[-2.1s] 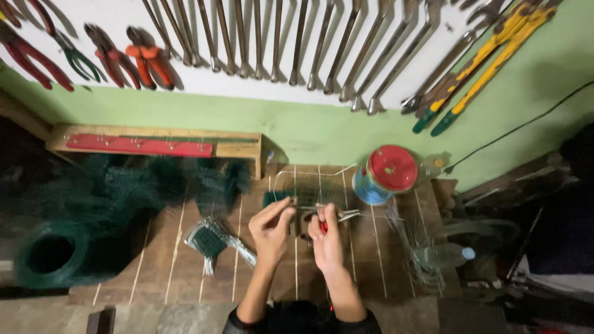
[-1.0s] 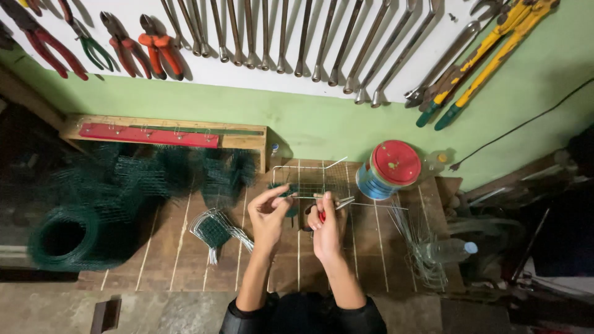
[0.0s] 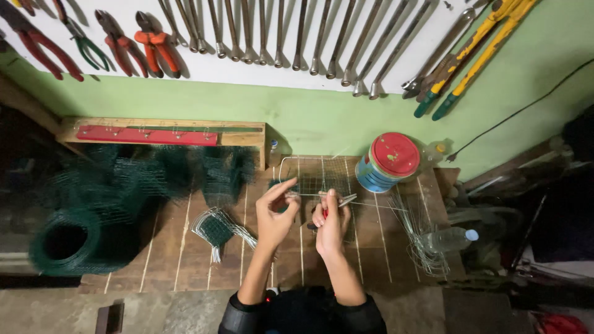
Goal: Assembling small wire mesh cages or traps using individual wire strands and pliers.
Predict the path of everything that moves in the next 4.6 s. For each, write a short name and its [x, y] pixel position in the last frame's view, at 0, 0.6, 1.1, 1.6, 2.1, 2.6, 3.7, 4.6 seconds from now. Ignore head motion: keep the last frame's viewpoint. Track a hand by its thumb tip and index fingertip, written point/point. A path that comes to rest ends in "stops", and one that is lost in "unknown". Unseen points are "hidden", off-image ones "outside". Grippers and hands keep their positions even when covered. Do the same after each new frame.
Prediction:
red-handled needle-nose pliers: [333, 208] [331, 207] [331, 208] [328, 208] [327, 208] [324, 210] [316, 212] [323, 207]
left hand: [295, 199]/[295, 181] [301, 205]/[296, 183] [294, 202]/[291, 181] [289, 200]/[286, 182] [286, 198]/[284, 181] [304, 208]/[301, 187] [293, 202]/[291, 193] [296, 197]/[296, 178]
right hand: [332, 191]/[324, 201] [331, 194]/[325, 205] [328, 196]/[321, 202] [324, 197]/[319, 207] [324, 196]/[317, 204] [324, 196]/[316, 205] [313, 202]/[306, 208] [321, 193]/[312, 197]

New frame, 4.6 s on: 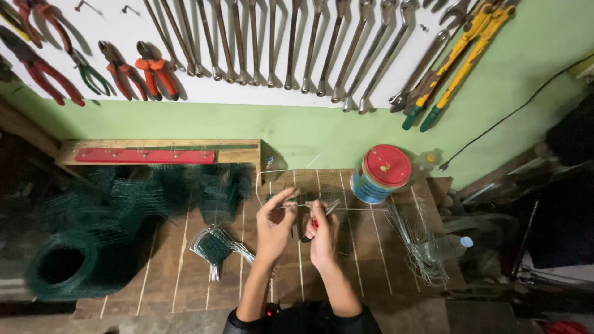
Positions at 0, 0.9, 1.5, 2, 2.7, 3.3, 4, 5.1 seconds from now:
bent silver wire strand: [301, 205] [291, 210] [296, 213] [296, 212] [300, 212] [297, 212] [295, 210] [241, 208]
red-handled needle-nose pliers: [321, 217] [320, 228] [323, 234] [321, 232] [325, 229] [324, 228] [330, 223] [305, 235]
left hand: [294, 207]/[293, 189] [300, 210]/[297, 193] [303, 214]/[304, 201] [302, 213]/[302, 203] [299, 212]/[301, 200] [302, 215]/[299, 200] [276, 205]/[269, 190] [220, 204]/[215, 208]
right hand: [318, 203]/[310, 207] [317, 215]/[307, 221] [320, 220]/[314, 231] [319, 220]/[315, 236] [325, 216]/[316, 221] [322, 215]/[315, 221] [327, 209]/[320, 215] [302, 221]/[287, 232]

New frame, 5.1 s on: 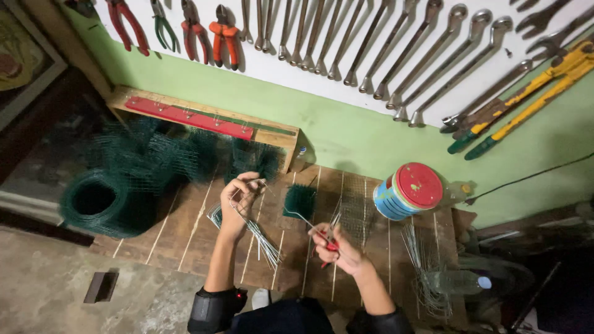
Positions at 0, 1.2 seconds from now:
bent silver wire strand: [274, 199] [242, 209]
red-handled needle-nose pliers: [329, 241] [269, 233]
left hand: [255, 191]/[249, 193] [234, 223]/[206, 216]
right hand: [330, 227]/[312, 233] [258, 232]/[264, 233]

